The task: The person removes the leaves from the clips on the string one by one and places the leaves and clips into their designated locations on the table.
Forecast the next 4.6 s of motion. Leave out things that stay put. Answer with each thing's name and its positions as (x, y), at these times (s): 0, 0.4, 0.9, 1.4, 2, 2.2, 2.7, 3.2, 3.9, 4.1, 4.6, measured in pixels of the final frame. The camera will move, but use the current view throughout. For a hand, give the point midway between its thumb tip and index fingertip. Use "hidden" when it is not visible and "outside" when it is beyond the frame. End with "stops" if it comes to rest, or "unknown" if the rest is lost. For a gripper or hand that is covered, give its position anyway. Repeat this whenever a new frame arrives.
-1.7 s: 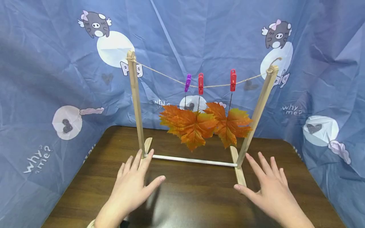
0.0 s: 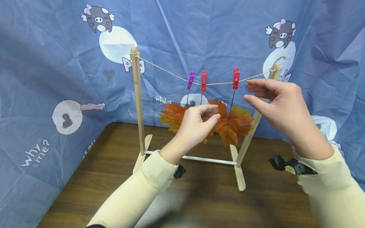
red clothespin: (236, 79) (236, 79) (236, 79) (236, 79) (236, 79) (236, 79) (235, 81) (235, 80) (242, 70) (243, 66) (252, 66)
orange maple leaf: (230, 123) (230, 123) (230, 123) (233, 122) (234, 123) (235, 124) (236, 126) (233, 127) (235, 130) (237, 131) (242, 141)
left hand: (216, 112) (222, 104) (228, 97) (231, 96) (233, 98) (233, 98) (234, 99) (234, 100) (239, 105) (241, 107) (245, 115)
right hand: (239, 92) (239, 80) (234, 72) (230, 73) (229, 75) (229, 76) (228, 78) (228, 75) (236, 66) (239, 62) (247, 63)

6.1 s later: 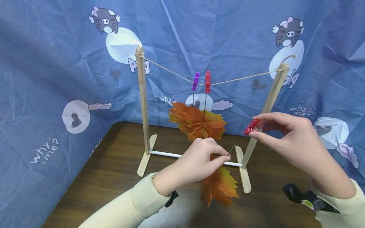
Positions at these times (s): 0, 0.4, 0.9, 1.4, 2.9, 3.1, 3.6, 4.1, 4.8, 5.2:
red clothespin: (252, 127) (248, 140) (237, 152) (233, 157) (227, 177) (227, 179) (229, 182) stops
orange maple leaf: (219, 186) (200, 191) (176, 199) (163, 205) (153, 210) stops
left hand: (226, 156) (208, 162) (190, 168) (179, 171) (166, 180) stops
right hand: (246, 128) (242, 138) (234, 149) (233, 157) (225, 177) (225, 179) (228, 182) stops

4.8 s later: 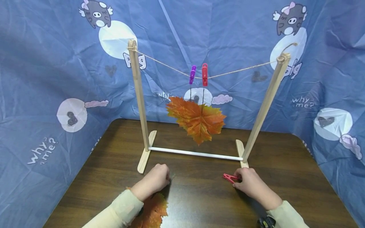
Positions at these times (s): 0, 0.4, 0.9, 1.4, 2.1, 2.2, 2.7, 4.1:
left hand: (167, 179) (166, 179) (168, 173) (173, 161) (176, 150) (177, 148) (182, 139) (196, 107)
right hand: (229, 179) (229, 177) (230, 171) (230, 165) (230, 151) (229, 148) (227, 137) (220, 93)

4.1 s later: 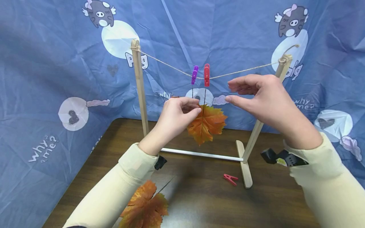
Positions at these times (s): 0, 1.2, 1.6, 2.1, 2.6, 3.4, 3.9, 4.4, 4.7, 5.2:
red clothespin: (207, 75) (207, 75) (207, 75) (207, 76) (207, 75) (211, 70) (213, 66) (215, 62) (218, 59) (224, 57)
orange maple leaf: (206, 123) (206, 121) (210, 122) (205, 123) (204, 124) (204, 125) (205, 128) (204, 133) (202, 139) (198, 147)
left hand: (197, 107) (204, 95) (206, 95) (204, 96) (203, 96) (203, 101) (206, 102) (205, 110) (204, 114) (203, 119)
right hand: (222, 93) (207, 73) (201, 73) (199, 76) (199, 73) (203, 67) (206, 61) (210, 57) (212, 57) (218, 59)

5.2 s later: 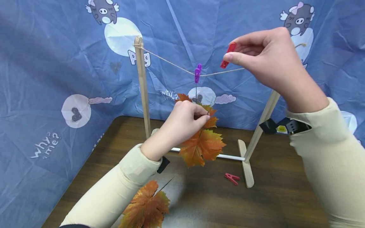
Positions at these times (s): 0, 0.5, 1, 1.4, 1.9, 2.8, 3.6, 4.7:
red clothespin: (228, 56) (232, 69) (237, 88) (238, 104) (237, 119) (233, 145) (229, 157) (229, 175)
orange maple leaf: (201, 146) (196, 152) (188, 161) (182, 168) (172, 178) (162, 191) (157, 201) (154, 212)
left hand: (206, 118) (201, 122) (197, 130) (192, 136) (186, 144) (179, 156) (176, 169) (174, 179)
right hand: (223, 57) (228, 72) (232, 91) (234, 106) (234, 119) (230, 143) (226, 154) (228, 173)

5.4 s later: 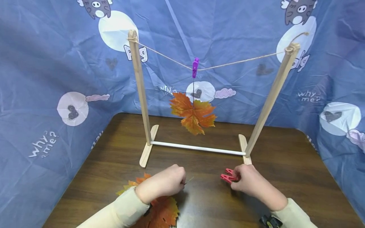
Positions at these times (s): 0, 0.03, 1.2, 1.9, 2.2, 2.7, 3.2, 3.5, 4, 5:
left hand: (179, 185) (179, 185) (181, 187) (181, 187) (182, 186) (183, 171) (181, 158) (179, 152) (177, 143) (174, 124)
right hand: (231, 178) (231, 179) (231, 183) (230, 182) (228, 177) (227, 169) (227, 159) (229, 149) (226, 141) (217, 117)

